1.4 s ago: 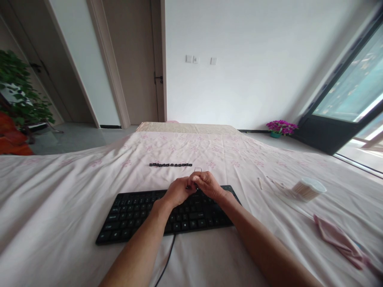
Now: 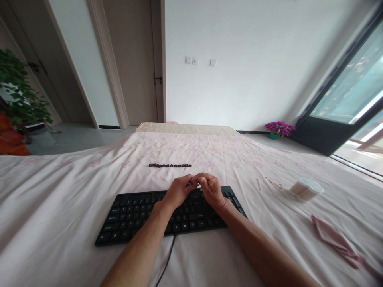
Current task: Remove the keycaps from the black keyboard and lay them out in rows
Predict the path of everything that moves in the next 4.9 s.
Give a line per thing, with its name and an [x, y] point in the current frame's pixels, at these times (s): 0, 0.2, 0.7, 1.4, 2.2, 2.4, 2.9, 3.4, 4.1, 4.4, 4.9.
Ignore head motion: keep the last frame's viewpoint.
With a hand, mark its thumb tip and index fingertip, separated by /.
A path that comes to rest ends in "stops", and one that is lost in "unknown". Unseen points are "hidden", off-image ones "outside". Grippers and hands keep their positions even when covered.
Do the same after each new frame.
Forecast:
wire keycap puller: [200, 179] hidden hidden hidden [214, 166] [216, 172] [209, 175] [209, 180] [207, 181] [208, 180] [212, 176]
black keycap: [197, 185] [195, 182] [191, 179] [195, 165] stops
left hand: [197, 184]/[198, 185] [193, 184]/[195, 178] [193, 180]/[189, 170] [190, 184]/[194, 181] [194, 186]/[197, 186] [196, 187]/[201, 186] [196, 189]/[201, 190] [199, 191]/[201, 192] [202, 188]/[199, 190] [203, 189]/[202, 192] [193, 186]/[201, 187]
right hand: [200, 176]/[192, 181] [198, 177]/[190, 171] [192, 178]/[191, 178] [197, 163]/[197, 164] [209, 161]/[202, 166] [209, 170]/[202, 174] [201, 178]/[197, 186] [203, 181]/[199, 190] [201, 180]/[200, 191] [204, 180]/[203, 192] [204, 178]/[199, 187]

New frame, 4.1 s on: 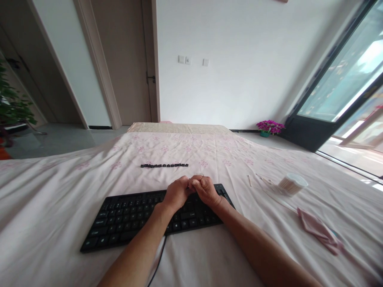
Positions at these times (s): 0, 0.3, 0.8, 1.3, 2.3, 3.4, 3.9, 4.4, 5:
wire keycap puller: [199, 179] [199, 179] [203, 174] [202, 174] [207, 175] [200, 178] hidden hidden hidden
black keycap: hidden hidden hidden hidden hidden hidden [191, 182] [190, 179] [198, 164]
left hand: [194, 187]/[191, 189] [195, 187]/[194, 190] [185, 185]/[193, 185] [186, 185]/[193, 187] [187, 186]/[194, 187] [194, 187]/[194, 190] [191, 185]/[193, 180] [188, 181]/[188, 172] [188, 184]/[193, 178]
right hand: [192, 179]/[191, 189] [195, 178]/[194, 190] [195, 176]/[190, 186] [196, 177]/[190, 187] [199, 177]/[192, 187] [194, 178]/[193, 190] [198, 178]/[190, 181] [189, 179]/[188, 179] [199, 163]/[198, 163]

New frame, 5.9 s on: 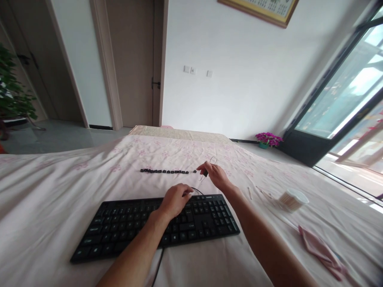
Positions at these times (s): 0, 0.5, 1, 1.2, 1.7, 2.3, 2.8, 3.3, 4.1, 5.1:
wire keycap puller: [207, 169] [208, 181] [213, 184] [212, 185] [207, 189] [205, 188] [201, 191] [204, 186] [209, 194] hidden
left hand: [191, 195]/[195, 192] [185, 200]/[191, 201] [189, 197]/[196, 196] [194, 200]/[199, 201] [196, 199]/[197, 203] [194, 198]/[195, 203] [196, 200]/[197, 203] [195, 201]/[196, 203] [199, 199]/[198, 204] [192, 194]/[193, 180]
right hand: [205, 162]/[199, 171] [202, 179]/[199, 180] [210, 182]/[202, 193] [207, 186]/[200, 196] [202, 191]/[197, 200] [200, 189]/[196, 201] [198, 191]/[196, 201] [200, 188]/[196, 200] [204, 191]/[199, 202] [194, 189]/[192, 189]

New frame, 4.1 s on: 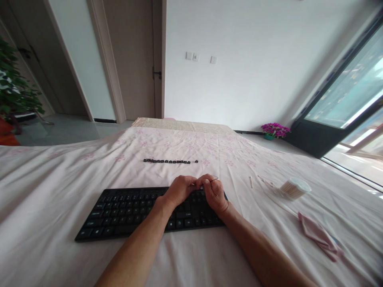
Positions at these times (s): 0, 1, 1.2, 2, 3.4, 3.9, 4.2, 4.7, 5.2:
wire keycap puller: [209, 181] hidden hidden hidden [218, 175] [215, 178] [213, 178] [210, 180] [211, 176]
black keycap: hidden [193, 179] [194, 179] [201, 161] stops
left hand: [200, 186]/[199, 190] [193, 182]/[194, 169] [193, 182]/[194, 167] [194, 184]/[199, 180] [195, 185]/[199, 182] [196, 186]/[200, 183] [197, 187]/[201, 184] [196, 187]/[199, 189] [197, 187]/[201, 189]
right hand: [204, 178]/[199, 188] [195, 178]/[193, 177] [197, 176]/[195, 176] [203, 160]/[203, 161] [212, 164]/[207, 170] [206, 181]/[204, 180] [204, 183]/[203, 182] [200, 183]/[198, 183] [202, 179]/[199, 186]

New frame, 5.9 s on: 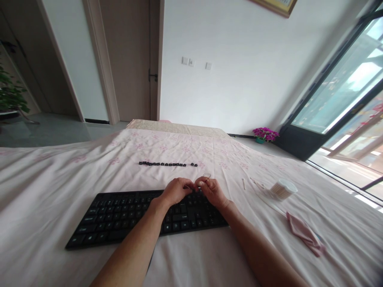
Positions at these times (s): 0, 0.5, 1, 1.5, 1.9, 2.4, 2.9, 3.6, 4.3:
wire keycap puller: [205, 179] [206, 184] [209, 186] [211, 182] hidden hidden hidden [209, 165] [204, 178]
black keycap: hidden hidden hidden [194, 183] [194, 181] [205, 165] [201, 165] stops
left hand: [192, 191]/[197, 191] [198, 190]/[197, 192] [200, 186]/[199, 192] [193, 184]/[195, 178] [195, 182]/[194, 173] [193, 186]/[197, 180] [195, 187]/[199, 185] [193, 181]/[196, 180] [184, 187]/[187, 189]
right hand: [198, 181]/[195, 188] [199, 183]/[196, 191] [203, 183]/[198, 190] [205, 179]/[198, 175] [196, 179]/[194, 180] [207, 166]/[206, 165] [203, 165]/[202, 164] [205, 159]/[199, 165] [200, 180]/[191, 188]

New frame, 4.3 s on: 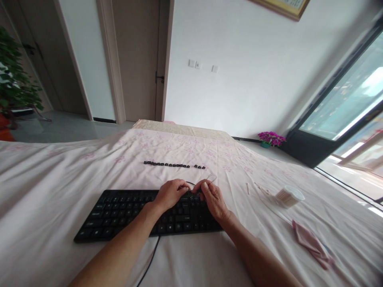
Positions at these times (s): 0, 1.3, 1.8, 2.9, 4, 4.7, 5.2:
wire keycap puller: [209, 180] [204, 189] [198, 189] [203, 183] [204, 183] hidden hidden
black keycap: hidden hidden hidden hidden [190, 187] [200, 178] [197, 169]
left hand: [188, 188]/[191, 190] [189, 195]/[192, 198] [191, 195]/[192, 198] [193, 199]/[193, 199] [192, 189]/[193, 179] [188, 193]/[192, 176] [188, 192]/[194, 181]
right hand: [204, 182]/[195, 190] [197, 189]/[192, 197] [190, 192]/[188, 200] [198, 185]/[194, 195] [201, 181]/[196, 181] [201, 178]/[202, 178] [199, 169]/[200, 169]

